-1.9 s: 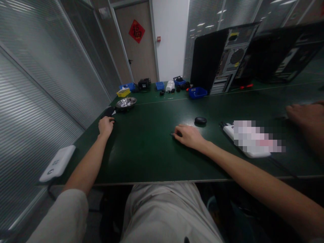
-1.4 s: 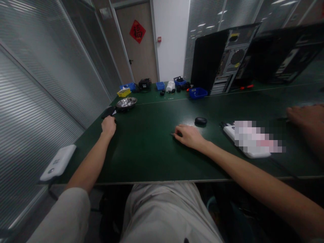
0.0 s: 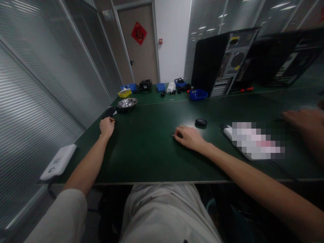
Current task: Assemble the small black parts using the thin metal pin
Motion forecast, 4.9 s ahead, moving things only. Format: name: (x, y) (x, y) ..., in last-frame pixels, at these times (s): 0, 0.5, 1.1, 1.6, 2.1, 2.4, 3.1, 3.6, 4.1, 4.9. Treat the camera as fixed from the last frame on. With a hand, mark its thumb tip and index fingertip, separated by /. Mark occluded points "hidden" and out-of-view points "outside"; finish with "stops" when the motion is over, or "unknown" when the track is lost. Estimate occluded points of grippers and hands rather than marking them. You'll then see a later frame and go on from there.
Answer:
small black part: (113, 121) (166, 139) (166, 139) (166, 139) (166, 140) (166, 140) (166, 139) (166, 139) (169, 139) (116, 122)
left hand: (115, 122)/(115, 121) (162, 137)/(162, 136) (165, 141)/(166, 138) (164, 141)/(167, 139) (164, 141)/(167, 138) (164, 141)/(167, 139) (164, 141)/(168, 137) (165, 142)/(170, 138) (168, 141)/(171, 138) (116, 123)/(117, 120)
right hand: (175, 136)/(177, 136) (173, 138)/(174, 137) (172, 140)/(173, 140) (171, 140)/(172, 140) (170, 141)/(171, 140) (171, 140)/(172, 140) (169, 139)/(170, 139) (174, 136)/(176, 136) stops

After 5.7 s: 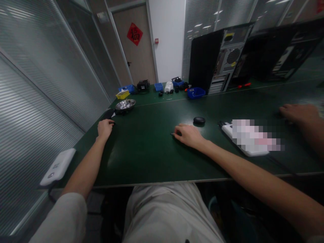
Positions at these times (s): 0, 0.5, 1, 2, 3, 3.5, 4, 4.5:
left hand: (113, 124)/(114, 122) (113, 124)/(115, 122) (113, 124)/(114, 123) (161, 136)/(161, 135) (164, 139)/(166, 138) (164, 139)/(166, 138) (165, 140)/(168, 135) (164, 139)/(169, 136)
right hand: (174, 135)/(176, 134) (174, 135)/(177, 135) (174, 135)/(177, 135) (172, 136)/(174, 135) (170, 139)/(172, 138) (169, 139)/(170, 139) (169, 137)/(170, 136) (175, 134)/(178, 134)

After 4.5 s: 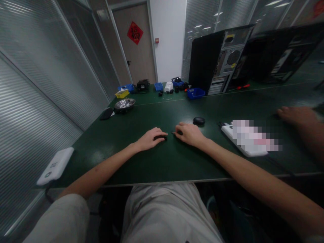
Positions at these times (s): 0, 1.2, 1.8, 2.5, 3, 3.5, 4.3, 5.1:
thin metal pin tool with dark handle: (177, 133) (176, 134) (176, 134) (174, 135) (182, 230) (176, 168) (173, 138) (172, 138)
small black part: (166, 138) (115, 123) hidden hidden hidden hidden hidden hidden
small black part: hidden hidden hidden hidden (114, 121) (119, 122) (164, 140) (164, 140)
left hand: (164, 139)/(169, 136) (116, 122)/(117, 121) (114, 122)/(116, 120) (114, 122)/(116, 122) (113, 123)/(115, 121) (120, 123)/(120, 121) (162, 141)/(164, 137) (163, 142)/(165, 140)
right hand: (175, 134)/(177, 134) (174, 134)/(176, 135) (174, 135)/(176, 134) (172, 137)/(173, 135) (167, 235)/(163, 228) unknown

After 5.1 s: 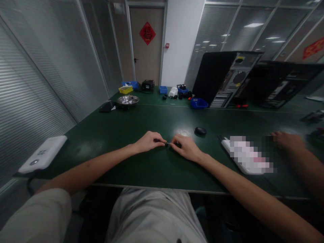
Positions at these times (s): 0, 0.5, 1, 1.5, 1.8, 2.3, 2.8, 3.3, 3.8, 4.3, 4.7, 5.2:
small black part: (167, 144) (167, 145) (167, 144) (167, 144) (136, 122) (113, 116) hidden hidden hidden hidden hidden hidden
small black part: hidden hidden hidden hidden hidden hidden hidden hidden (121, 117) (166, 145) stops
left hand: (165, 146)/(167, 144) (165, 146)/(169, 142) (165, 147)/(170, 142) (165, 145)/(169, 143) (135, 124)/(138, 121) (114, 117)/(115, 114) (114, 116)/(116, 116) (113, 116)/(115, 116) (122, 116)/(122, 115) (166, 147)/(164, 144) stops
right hand: (171, 145)/(172, 145) (170, 143)/(171, 144) (176, 140)/(178, 141) (177, 140)/(179, 141) (177, 140)/(179, 141) (177, 140)/(179, 141) (177, 140)/(179, 141) (176, 140)/(179, 141) (176, 140)/(179, 141) (173, 145)/(174, 144) stops

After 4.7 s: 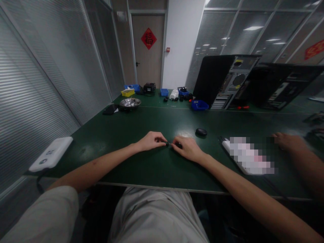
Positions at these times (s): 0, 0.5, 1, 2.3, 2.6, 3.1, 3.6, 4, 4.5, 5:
thin metal pin tool with dark handle: (176, 144) (175, 144) (175, 144) (173, 143) (174, 142) (180, 139) stops
small black part: (168, 144) (167, 144) (167, 144) (168, 143) (168, 144) (167, 143) (154, 129) (119, 119) hidden hidden
left hand: (166, 146)/(167, 143) (166, 146)/(167, 144) (166, 146)/(167, 143) (167, 146)/(170, 142) (166, 146)/(172, 142) (166, 144)/(170, 143) (152, 132)/(156, 128) (119, 119)/(120, 117) stops
right hand: (173, 146)/(174, 145) (172, 145)/(173, 145) (172, 144)/(173, 145) (171, 143)/(172, 143) (172, 144)/(174, 144) (179, 140)/(182, 141) stops

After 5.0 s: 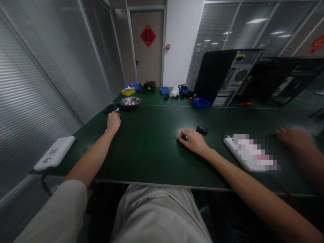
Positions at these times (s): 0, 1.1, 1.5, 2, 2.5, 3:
thin metal pin tool with dark handle: (181, 138) (181, 138) (181, 138) (177, 141) stops
small black part: hidden hidden (129, 116) (168, 142) stops
left hand: (119, 116)/(121, 116) (119, 118)/(119, 117) (130, 116)/(130, 116) (167, 144)/(166, 142) (167, 143)/(169, 141) (167, 143)/(169, 141)
right hand: (179, 138)/(182, 139) (179, 139)/(182, 139) (179, 139)/(182, 139) (175, 142)/(176, 142) (174, 143)/(175, 143) (172, 143)/(174, 143)

